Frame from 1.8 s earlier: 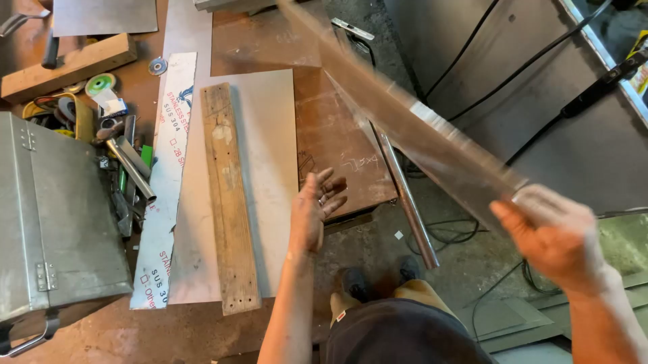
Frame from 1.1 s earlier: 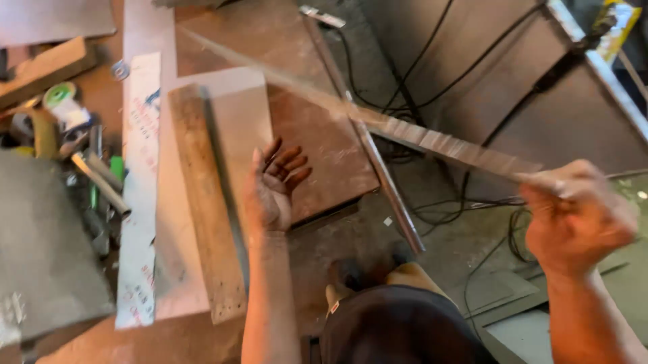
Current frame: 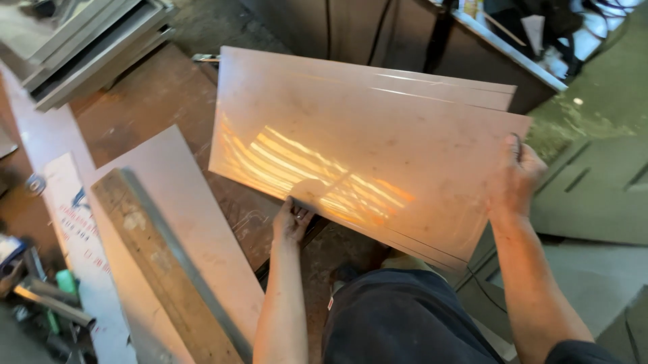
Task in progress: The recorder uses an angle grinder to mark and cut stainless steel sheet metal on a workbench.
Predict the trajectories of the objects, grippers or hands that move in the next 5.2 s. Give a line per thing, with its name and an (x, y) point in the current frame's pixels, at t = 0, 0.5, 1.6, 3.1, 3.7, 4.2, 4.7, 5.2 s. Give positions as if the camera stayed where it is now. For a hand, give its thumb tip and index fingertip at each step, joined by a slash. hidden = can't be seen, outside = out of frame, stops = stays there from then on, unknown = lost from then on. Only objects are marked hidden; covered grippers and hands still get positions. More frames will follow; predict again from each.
notched steel sheet with scribed lines: (364, 157) (386, 144) (353, 152) hidden (181, 185) (172, 206) (217, 236) (246, 218)
large L-shaped steel sheet: (187, 227) (187, 227) (187, 227) (187, 227) (198, 224) (172, 186) (131, 210) (131, 210)
left hand: (289, 197)/(300, 197) (295, 199)/(305, 194) (312, 208)/(319, 205) (109, 182)/(161, 138) (266, 300)/(281, 297) (248, 239)/(257, 238) (221, 315)/(241, 285) (202, 330)/(238, 295)

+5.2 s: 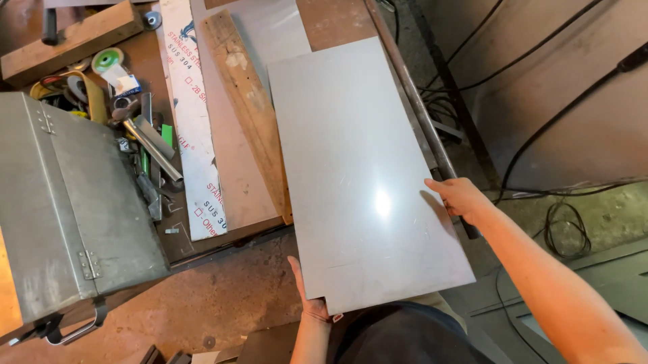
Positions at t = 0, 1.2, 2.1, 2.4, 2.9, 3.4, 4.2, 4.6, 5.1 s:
notched steel sheet with scribed lines: (364, 177) (428, 154) (464, 169) (464, 173) (449, 178) (452, 169) (401, 168) (376, 156) (387, 152)
flat wooden plank with nail holes: (250, 111) (250, 111) (190, 139) (193, 155) (193, 155) (193, 155) (193, 155) (193, 155) (187, 153)
left hand: (290, 259)/(325, 244) (415, 210)/(371, 184) (226, 222)/(191, 211) (353, 213)/(342, 223) (378, 200)/(376, 220) (378, 214)/(379, 227) (363, 236)/(375, 228) (315, 251)/(311, 259) (254, 241)/(207, 249)
right hand: (423, 185)/(433, 199) (454, 155)/(459, 153) (529, 162)/(533, 178) (534, 160)/(534, 177) (528, 180)/(523, 193) (534, 150)/(538, 171) (407, 95)/(410, 87) (494, 104)/(512, 104) (494, 135)/(518, 133)

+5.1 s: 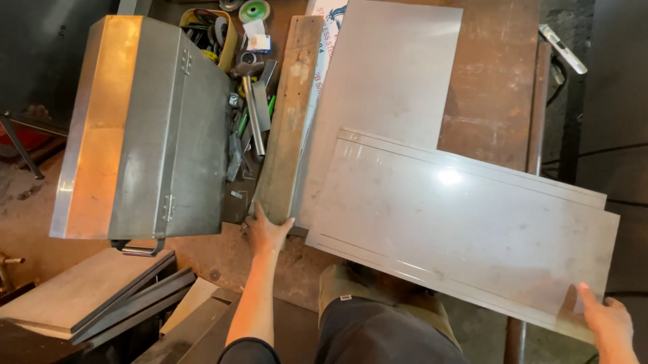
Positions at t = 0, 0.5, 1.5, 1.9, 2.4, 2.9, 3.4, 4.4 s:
notched steel sheet with scribed lines: (456, 222) (423, 228) (423, 228) (423, 228) (447, 216) (453, 211) (398, 205) (391, 199)
flat wooden plank with nail holes: (289, 116) (265, 197) outside (282, 330) (282, 330) (282, 330) (282, 330) hidden
steel strip with white printed film: (319, 81) (319, 81) (319, 81) (319, 81) (289, 98) (298, 100) (353, 113) (487, 175)
left hand: (292, 220)/(254, 201) (278, 335)/(245, 313) outside (243, 361)/(241, 360) (278, 185)/(252, 175) (281, 193)/(258, 193) (313, 195)/(311, 209) (458, 279)/(448, 293)
right hand: (577, 283)/(607, 298) (460, 232)/(472, 221) (471, 239)/(479, 232) (548, 294)/(562, 293) (600, 282)/(601, 302) (614, 265)/(612, 281) (536, 228)/(530, 245) outside

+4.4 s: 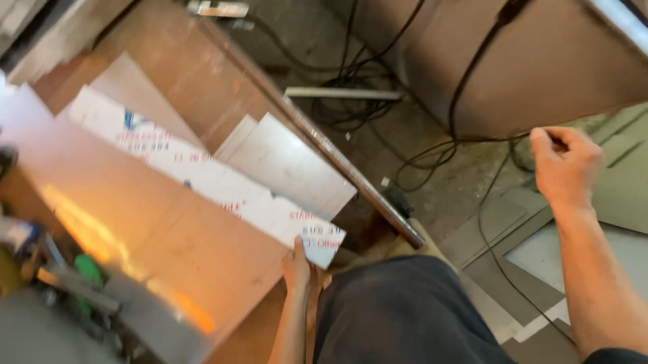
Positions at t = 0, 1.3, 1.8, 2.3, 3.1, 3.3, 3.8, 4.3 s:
steel strip with white printed film: (208, 177) (200, 218) stops
teal angle grinder: hidden hidden (631, 238) (385, 305) (311, 239) (322, 238) (377, 231) (397, 196)
smartphone with green case: hidden (573, 25) (573, 25) (573, 25) (573, 25) (573, 25) (536, 63) hidden
left hand: (296, 241)/(309, 252) (269, 296)/(261, 295) (406, 253)/(391, 242) (389, 309)/(388, 300) (325, 236)/(333, 235) (331, 235)/(333, 231) (387, 224)/(370, 220) (413, 193)/(403, 191)

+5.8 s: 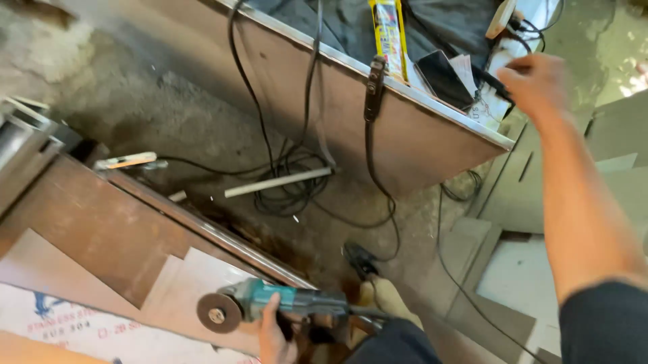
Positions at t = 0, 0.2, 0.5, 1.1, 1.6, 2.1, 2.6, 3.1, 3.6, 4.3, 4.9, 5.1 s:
notched steel sheet with scribed lines: (177, 308) (177, 308) (177, 308) (177, 308) (177, 308) (212, 349) outside (223, 345) (254, 317) (230, 325) (250, 318) (249, 322)
steel strip with white printed film: (111, 339) (111, 339) (111, 339) (111, 339) (111, 339) (111, 339) (111, 339) (111, 339) (111, 339) outside (135, 352) (130, 351)
teal angle grinder: (268, 301) (283, 296) (309, 281) (310, 296) (307, 288) (270, 249) (159, 232) (143, 230) (138, 254) stops
smartphone with green case: (443, 80) (461, 79) (454, 66) (450, 65) hidden hidden hidden hidden hidden hidden hidden hidden
left hand: (276, 295)/(282, 291) (285, 290)/(287, 288) (316, 277)/(311, 275) (314, 292)/(312, 292) (349, 299)/(330, 284) (307, 299)/(308, 277) (318, 334)/(318, 309) outside outside outside outside outside
right hand: (501, 71)/(506, 69) (458, 93)/(485, 76) (449, 82)/(465, 71) (574, 60)/(572, 74) (359, 305)/(362, 265) (327, 255)/(326, 223) (214, 233)/(214, 212) (223, 206)/(209, 180) (329, 317)/(341, 322) (292, 341)/(308, 342) (309, 313)/(309, 304) (303, 312)/(303, 303)

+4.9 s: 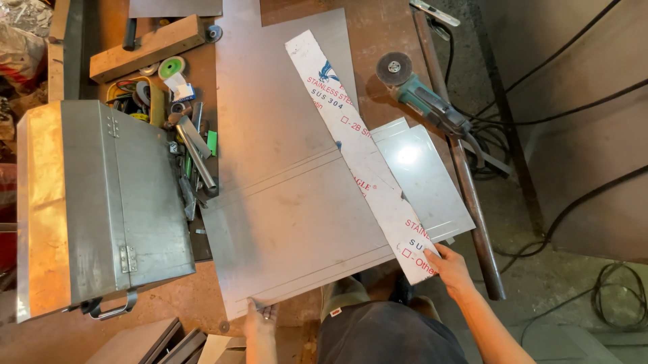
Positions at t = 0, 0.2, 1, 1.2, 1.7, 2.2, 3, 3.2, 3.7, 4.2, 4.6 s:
steel strip with white printed film: (356, 152) (354, 147) (362, 152) (364, 152) (358, 134) (359, 132) (359, 127) stops
left hand: (247, 298)/(257, 297) (248, 304)/(256, 303) (354, 208)/(340, 197) (373, 182)/(349, 167) (369, 170)/(347, 155) (368, 162)/(347, 147) (368, 158)/(346, 142) (369, 158)/(346, 143) (368, 158)/(347, 143) (369, 158)/(352, 142) (369, 158)/(352, 142)
right hand: (425, 251)/(422, 247) (423, 246)/(420, 241) (431, 253)/(428, 253) (447, 266)/(445, 267) (438, 249)/(435, 251) (433, 242)/(429, 244) (435, 238)/(433, 236) stops

